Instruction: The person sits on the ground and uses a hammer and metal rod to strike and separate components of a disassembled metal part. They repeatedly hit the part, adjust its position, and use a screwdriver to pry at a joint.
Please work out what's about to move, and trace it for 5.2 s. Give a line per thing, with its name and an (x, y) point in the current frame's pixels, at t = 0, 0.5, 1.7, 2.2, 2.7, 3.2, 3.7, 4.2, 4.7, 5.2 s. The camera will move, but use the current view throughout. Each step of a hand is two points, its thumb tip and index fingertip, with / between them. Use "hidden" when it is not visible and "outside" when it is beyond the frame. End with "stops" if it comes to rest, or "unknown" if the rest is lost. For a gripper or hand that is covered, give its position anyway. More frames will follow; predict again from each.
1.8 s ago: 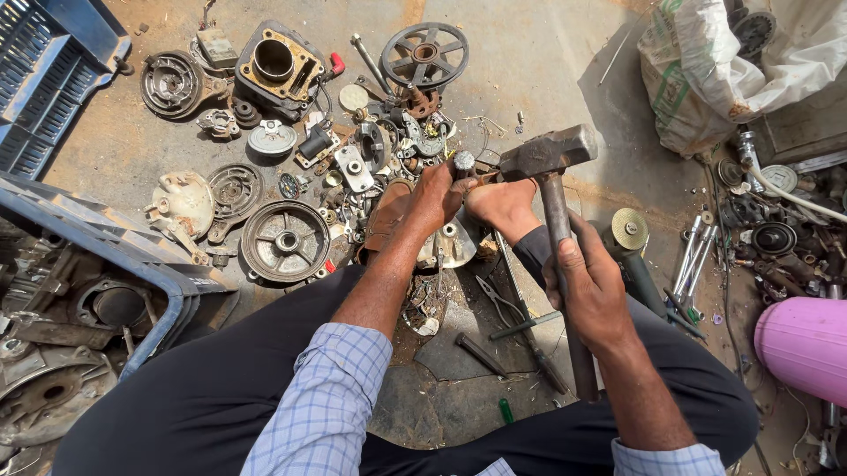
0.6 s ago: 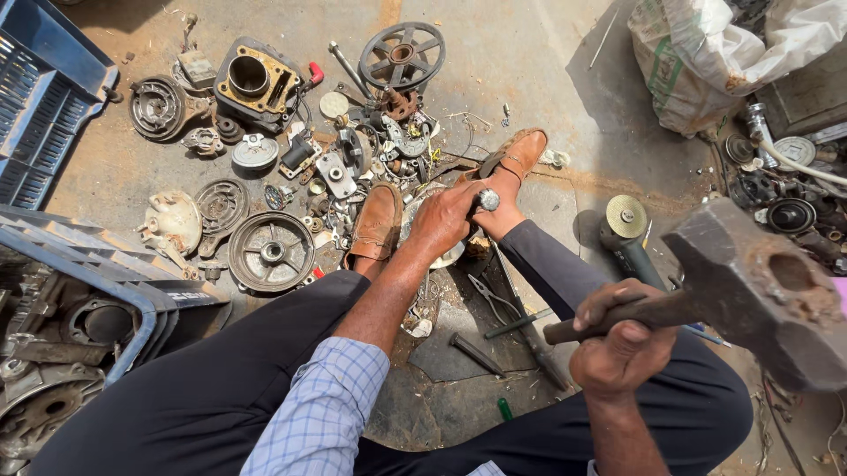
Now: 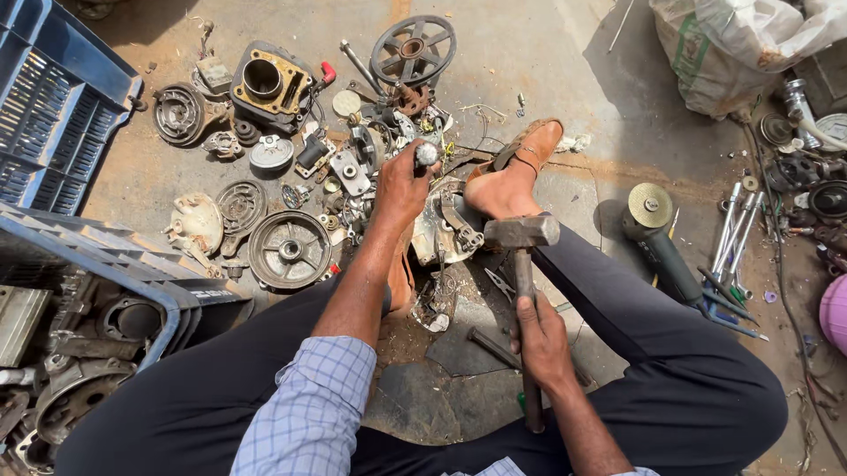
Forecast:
sledge hammer with metal handle: (525, 291) (474, 341) (463, 346) stops
long steel punch rod: (425, 164) (438, 165) (417, 164) (422, 167) (423, 165) (434, 198) (484, 158) (451, 252) (381, 272) (407, 244)
round aluminium brake plate with lever: (445, 227) (445, 227) (444, 230) (446, 233) (444, 233) (453, 242) (456, 243) (454, 239) (438, 234) (443, 234)
left hand: (439, 163)/(428, 140) (457, 162)/(445, 152) (432, 159)/(423, 157) (434, 162)/(426, 161) (438, 159)/(429, 160) (446, 182)/(436, 183) (512, 163)/(494, 139) (463, 255)/(468, 233) (400, 256)/(390, 263) (436, 235)/(407, 226)
right hand: (522, 295)/(515, 315) (464, 322)/(468, 338) (451, 214)/(469, 214) (455, 219)/(480, 217) (463, 206)/(461, 223) (464, 252)/(483, 224) (496, 269)/(492, 253) (517, 258)/(517, 241) (481, 275)/(476, 255) (447, 228)/(473, 224)

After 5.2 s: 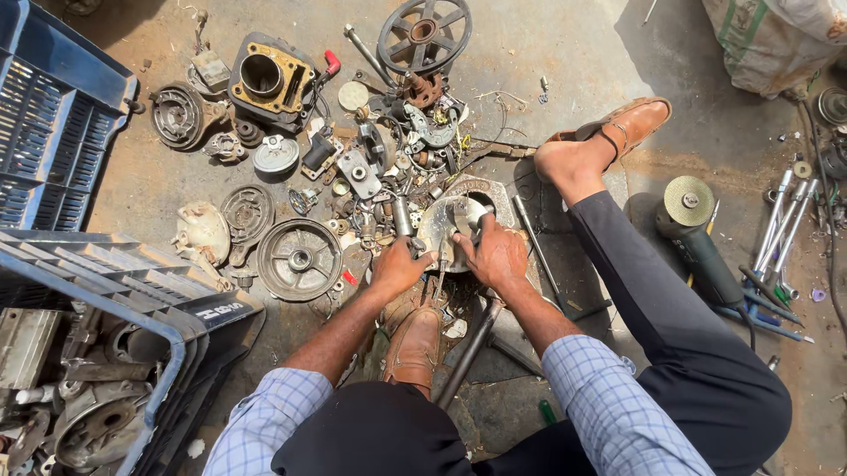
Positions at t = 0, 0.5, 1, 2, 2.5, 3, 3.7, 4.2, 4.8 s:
long steel punch rod: (413, 257) (403, 265) (403, 317) (431, 264) (432, 267) (424, 262) (432, 256) (413, 254) (409, 247)
round aluminium brake plate with lever: (450, 231) (450, 240) (468, 287) (474, 252) stops
left hand: (444, 248)/(413, 235) (431, 251)/(409, 240) (449, 313)/(422, 296) (453, 257)/(439, 255) (456, 261)/(440, 251) (441, 261)/(430, 244) (456, 259)/(436, 235) (436, 237)/(428, 243) (431, 217)/(439, 234)
right hand: (457, 237)/(484, 232) (461, 264)/(477, 261) (486, 320)/(503, 305) (480, 260)/(485, 255) (468, 258)/(485, 248) (466, 263)/(482, 251) (469, 258)/(482, 244) (483, 281)/(505, 258) (468, 367)/(493, 369)

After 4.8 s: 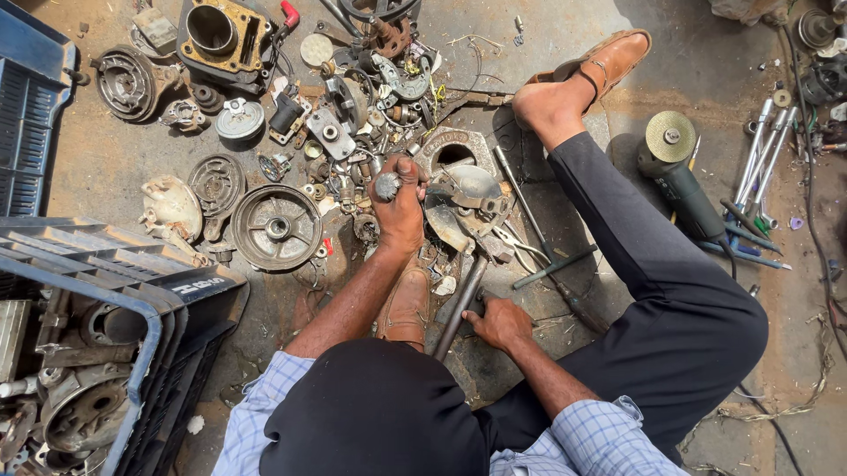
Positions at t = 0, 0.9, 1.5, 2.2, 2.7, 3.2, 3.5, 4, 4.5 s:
sledge hammer with metal handle: (463, 297) (467, 313) (541, 370) (559, 467) outside (519, 442) (521, 422) (550, 427) (537, 374)
long steel punch rod: (390, 194) (433, 230) (476, 228) (433, 264) (412, 250) (410, 241) (419, 222) (415, 228) (415, 253)
left hand: (409, 160)/(420, 179) (465, 226)/(450, 218) (526, 235)/(504, 219) (479, 240)/(466, 230) (450, 226)/(436, 218) (450, 218)/(447, 212) (455, 214)/(449, 206) (449, 218)/(444, 209) (442, 239)/(434, 220)
right hand: (462, 316)/(486, 317) (460, 304)/(462, 306) (508, 335)/(508, 335) (532, 421)/(532, 419) (516, 430)/(519, 430) (499, 405)/(501, 408) (502, 391)/(504, 394) (524, 417)/(514, 380) (517, 390)/(533, 342)

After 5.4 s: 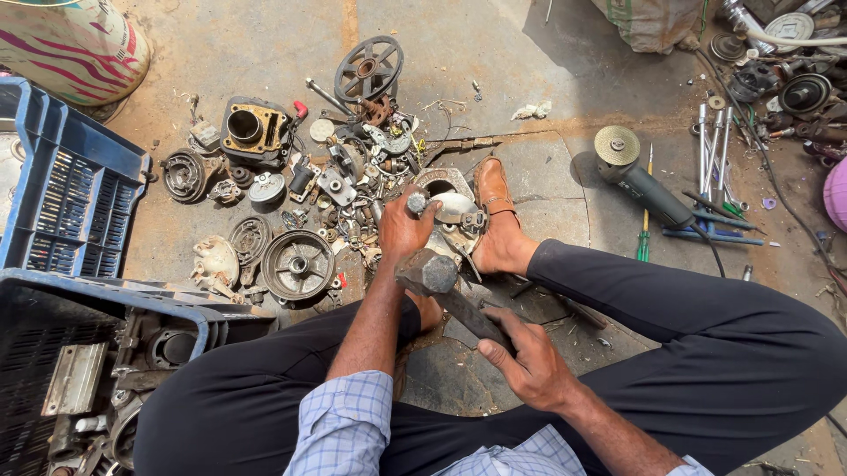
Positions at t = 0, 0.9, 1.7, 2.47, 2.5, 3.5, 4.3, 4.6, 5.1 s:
sledge hammer with metal handle: (466, 309) (471, 254) (466, 336) (427, 394) (426, 395) (558, 275) (572, 274) (564, 274) (559, 277)
long steel punch rod: (417, 210) (412, 226) (369, 235) (355, 235) (354, 234) (488, 251) (537, 237) (531, 244) (524, 253)
round aluminium brake plate with lever: (453, 223) (453, 223) (453, 223) (453, 223) (453, 223) (453, 223) (456, 201) stops
left hand: (440, 206)/(427, 200) (430, 230)/(428, 202) (381, 216)/(379, 215) (365, 208)/(365, 228) (363, 205)/(364, 231) (464, 195)/(480, 215) (497, 241)/(479, 208) (476, 244)/(482, 217) (481, 223)/(457, 187)
right hand: (478, 345)/(475, 318) (488, 275)/(510, 267) (489, 384)/(503, 403) (454, 440)/(468, 421) (452, 442)/(466, 424) (534, 304)/(536, 283) (554, 282)/(555, 287) (551, 287)/(554, 294) (548, 296)/(547, 299)

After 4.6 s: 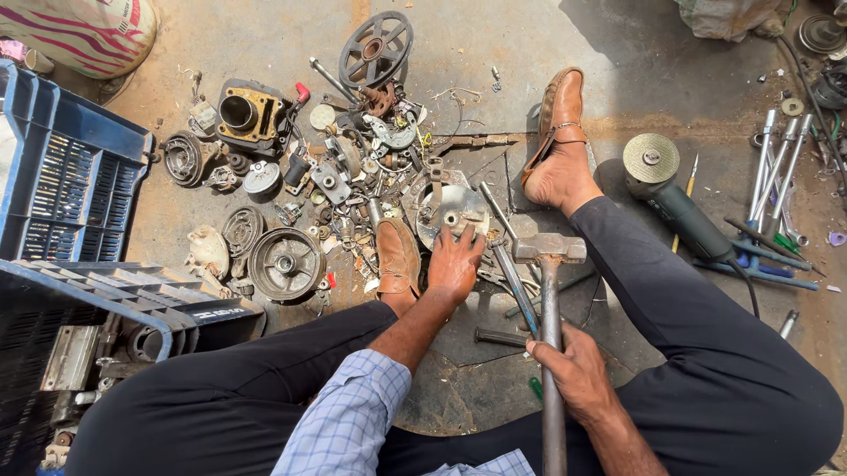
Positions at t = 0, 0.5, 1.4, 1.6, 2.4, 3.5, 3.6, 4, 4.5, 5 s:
sledge hammer with metal handle: (551, 331) (545, 332) (547, 325) (548, 322) (548, 331) (539, 358) (536, 363) (528, 362) (522, 370) (502, 421)
long steel punch rod: (517, 290) (509, 298) (513, 296) (515, 294) (514, 301) (500, 311) (497, 318) (487, 316) (483, 324) (457, 364)
round aluminium brake plate with lever: (453, 217) (452, 226) (453, 219) (452, 221) (447, 211) (435, 213) (434, 216) (422, 229) (419, 231) (406, 239)
left hand: (469, 266)/(479, 237) (471, 251)/(447, 208) (455, 199)/(460, 190) (459, 204)/(466, 198) (438, 238)/(445, 192) (446, 242)/(448, 197) (447, 250)/(447, 202) (437, 269)/(431, 220) (438, 270)/(428, 217) (408, 301)/(412, 258)
right hand: (531, 346)/(537, 350) (527, 355)/(530, 353) (530, 352)/(533, 351) (532, 351)/(534, 353) (529, 356)/(535, 357) (523, 376)/(523, 371) (519, 381)/(521, 376) (510, 377)/(516, 378) (503, 383)/(505, 377) (481, 436)/(482, 410)

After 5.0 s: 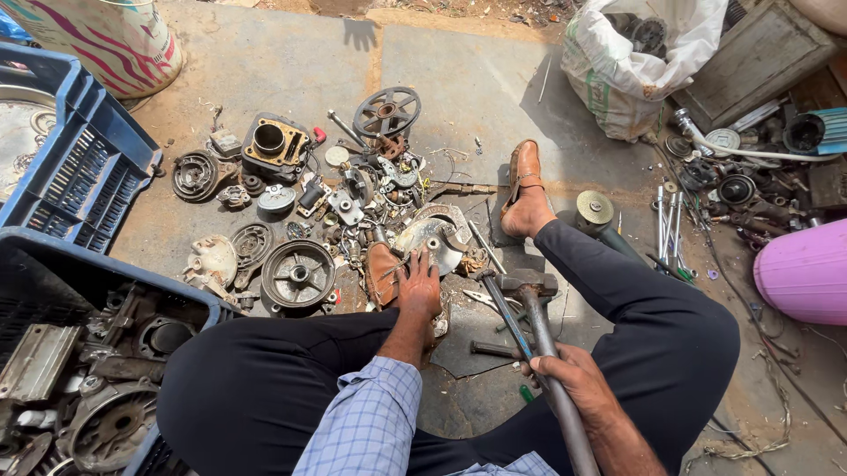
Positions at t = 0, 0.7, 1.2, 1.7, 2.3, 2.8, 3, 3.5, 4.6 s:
sledge hammer with metal handle: (548, 357) (553, 375) (560, 390) (538, 371) (514, 332) (498, 293) (537, 282) (549, 292) (546, 247)
long steel punch rod: (507, 317) (511, 333) (517, 355) (499, 343) (483, 294) (459, 266) (450, 225) (444, 191) (465, 194)
left hand: (432, 297)/(434, 262) (438, 295)/(433, 259) (429, 284)/(434, 262) (427, 284)/(432, 264) (430, 245)/(433, 249) (461, 247)/(464, 250) (466, 213)/(465, 221) (461, 178)/(459, 186) (493, 185)/(468, 201)
right hand: (538, 365)/(524, 360) (543, 382)/(532, 383) (552, 410)/(536, 399) (529, 392)/(515, 383) (502, 328)/(492, 328) (490, 297)/(483, 292) (529, 286)/(518, 267) (541, 292)/(530, 277) (526, 272)/(530, 261)

